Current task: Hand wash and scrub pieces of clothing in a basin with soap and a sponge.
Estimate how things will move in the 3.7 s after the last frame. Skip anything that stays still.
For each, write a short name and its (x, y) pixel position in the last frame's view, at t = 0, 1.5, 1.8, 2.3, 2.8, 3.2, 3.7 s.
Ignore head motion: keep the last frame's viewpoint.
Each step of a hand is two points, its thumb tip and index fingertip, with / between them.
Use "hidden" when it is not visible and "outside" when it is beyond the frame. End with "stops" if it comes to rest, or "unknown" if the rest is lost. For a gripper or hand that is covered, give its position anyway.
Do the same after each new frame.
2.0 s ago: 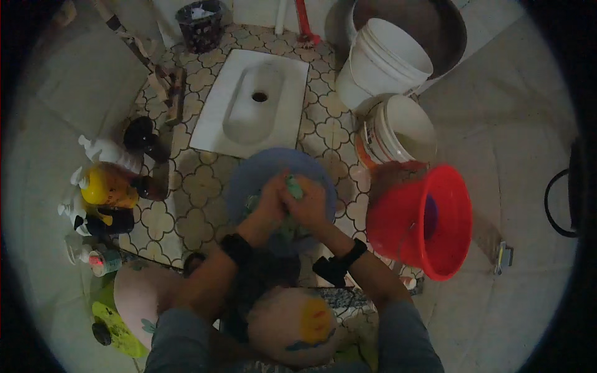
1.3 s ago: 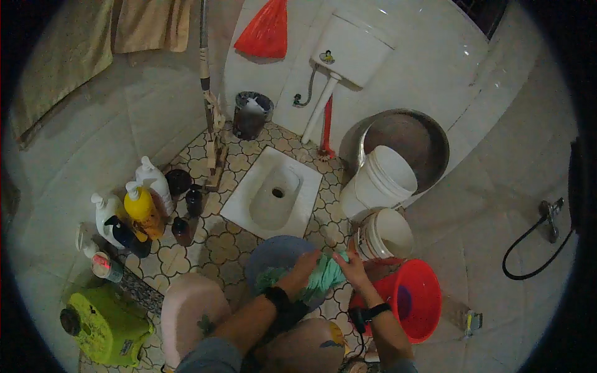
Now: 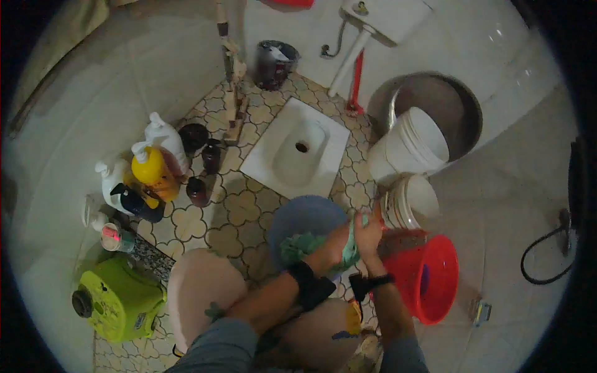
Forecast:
green garment with white and gray stripes: (334, 247) (349, 243) (338, 250) (334, 246) (338, 248) (339, 239) (329, 233)
left hand: (358, 238)/(360, 225) (353, 222)/(358, 229) (347, 224)/(354, 233) (337, 223)/(347, 229) (342, 212)/(346, 228) (318, 221)/(315, 228) (337, 221)/(344, 226)
right hand: (354, 219)/(357, 221) (357, 241)/(357, 232) (342, 225)/(346, 222) (335, 239)/(338, 231) (349, 236)/(365, 216) (370, 234)/(368, 222) (328, 244)/(333, 226)

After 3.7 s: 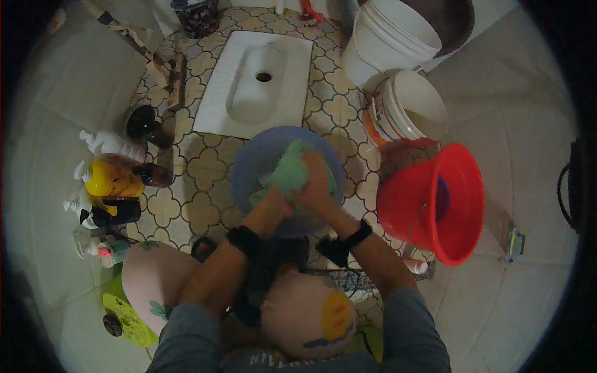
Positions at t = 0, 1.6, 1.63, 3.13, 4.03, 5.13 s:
green garment with white and gray stripes: (289, 173) (311, 180) (312, 182) (317, 182) (304, 189) (286, 190)
yellow soap bar: (368, 258) (368, 258) (368, 258) hidden (367, 254) (326, 202)
left hand: (294, 155)/(311, 158) (281, 157)/(267, 148) (278, 158)/(261, 145) (293, 157)/(311, 168) (284, 186)/(296, 175) (275, 172)/(290, 181)
right hand: (289, 191)/(290, 164) (348, 186)/(344, 176) (350, 183)/(345, 174) (330, 148)/(331, 145) (367, 266)/(374, 250) (324, 213)/(319, 191)

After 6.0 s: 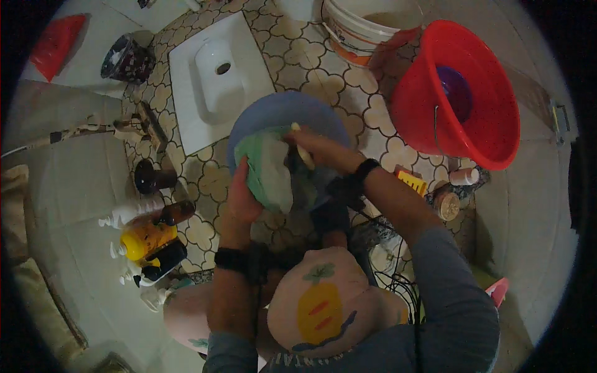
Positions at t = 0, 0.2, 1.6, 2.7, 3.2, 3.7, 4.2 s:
green garment with white and gray stripes: (267, 170) (235, 161) (266, 164) (259, 161) (254, 155) (268, 141) (281, 159)
yellow soap bar: (302, 146) (254, 150) (364, 211) hidden hidden (383, 198) (383, 198)
left hand: (241, 162)/(264, 152) (222, 154)/(252, 140) (218, 157)/(242, 142) (203, 141)/(241, 130) (245, 134)/(266, 124) (248, 134)/(276, 127) (256, 136)/(281, 132)
right hand: (279, 138)/(280, 136) (246, 154)/(260, 129) (363, 212)/(361, 193) (291, 152)/(278, 121) (254, 155)/(250, 115) (267, 128)/(264, 100) (260, 131)/(268, 106)

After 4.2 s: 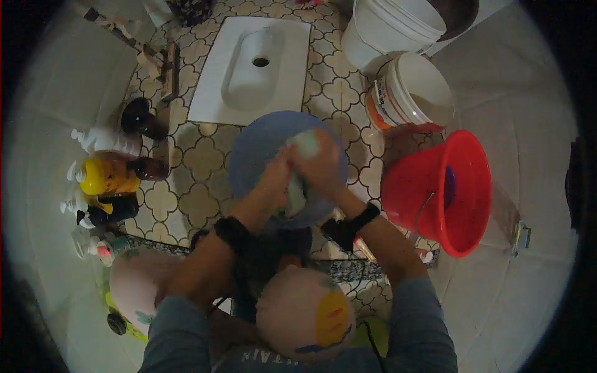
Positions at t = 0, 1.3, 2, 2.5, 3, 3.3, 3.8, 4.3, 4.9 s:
green garment with white and gray stripes: (298, 175) (295, 167) (303, 173) (288, 180) (313, 165) (305, 192) (305, 192) (305, 174) (276, 175)
left hand: (289, 143)/(308, 152) (279, 144)/(287, 150) (285, 142)/(297, 140) (270, 147)/(296, 153) (287, 181)/(286, 162) (287, 226)/(294, 222) (277, 220)/(274, 208) (252, 179)/(246, 166) (251, 169)/(250, 157)
right hand: (297, 142)/(316, 126) (321, 155)/(317, 139) (284, 151)/(302, 129) (285, 173)/(291, 156) (353, 176)/(358, 161) (352, 212)/(353, 201) (345, 183)/(350, 176) (357, 176)/(341, 170) (297, 178)/(295, 169)

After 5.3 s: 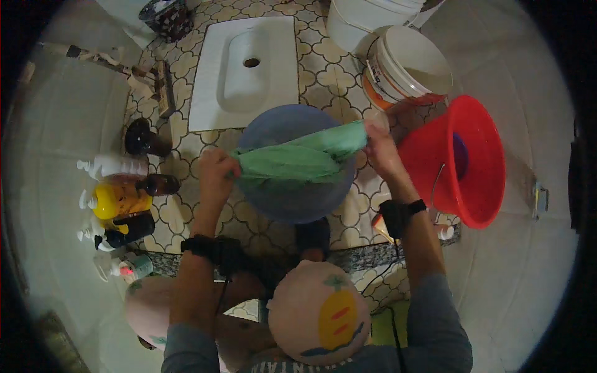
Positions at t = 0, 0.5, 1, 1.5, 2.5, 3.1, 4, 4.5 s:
green garment with white and gray stripes: (298, 159) (316, 171) (324, 151) (283, 153) (254, 143) (257, 143) (283, 179) (287, 159)
left hand: (231, 173)/(236, 169) (274, 189)/(270, 184) (267, 166)/(281, 159) (214, 134)/(234, 123) (202, 128)/(226, 111) (195, 123)/(218, 111) (268, 124)/(274, 120) (217, 104)/(234, 109)
right hand: (364, 125)/(356, 128) (369, 129)/(362, 129) (401, 107)/(389, 102) (379, 127)/(378, 123) (276, 157)/(274, 148) (294, 144)/(289, 137) (302, 155)/(298, 143) (342, 120)/(340, 110)

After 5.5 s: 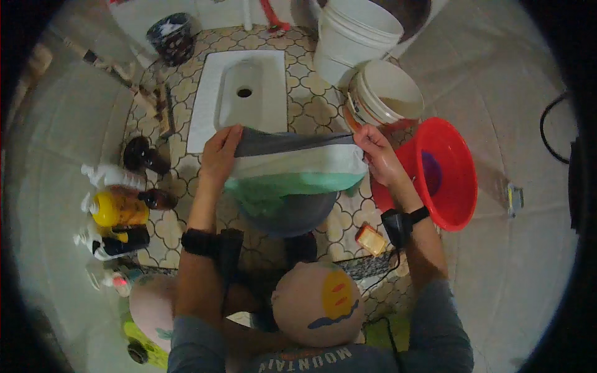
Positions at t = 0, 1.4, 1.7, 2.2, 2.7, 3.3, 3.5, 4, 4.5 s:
green garment with white and gray stripes: (294, 170) (297, 195) (293, 196) (296, 196) (294, 197) (295, 196) (295, 197) (286, 194) (310, 192)
yellow soap bar: (371, 240) (366, 237) (367, 238) (371, 239) (376, 238) (372, 239) (373, 241) (332, 196) (279, 169)
orange slotted soap dish: (368, 237) (368, 237) (371, 235) (377, 234) (386, 232) stops
left hand: (238, 127)/(241, 131) (247, 166)/(261, 171) (243, 168)/(254, 174) (246, 170)/(257, 177) (246, 171)/(257, 179) (246, 173)/(257, 179) (245, 174)/(256, 181) (243, 170)/(257, 175) (258, 163)/(279, 164)
right hand: (357, 138)/(361, 141) (369, 246)/(374, 233) (364, 250)/(378, 235) (368, 251)/(379, 235) (370, 255)/(384, 243) (367, 248)/(375, 234) (373, 247)/(375, 239) (325, 204)/(316, 185) (269, 174)/(277, 159)

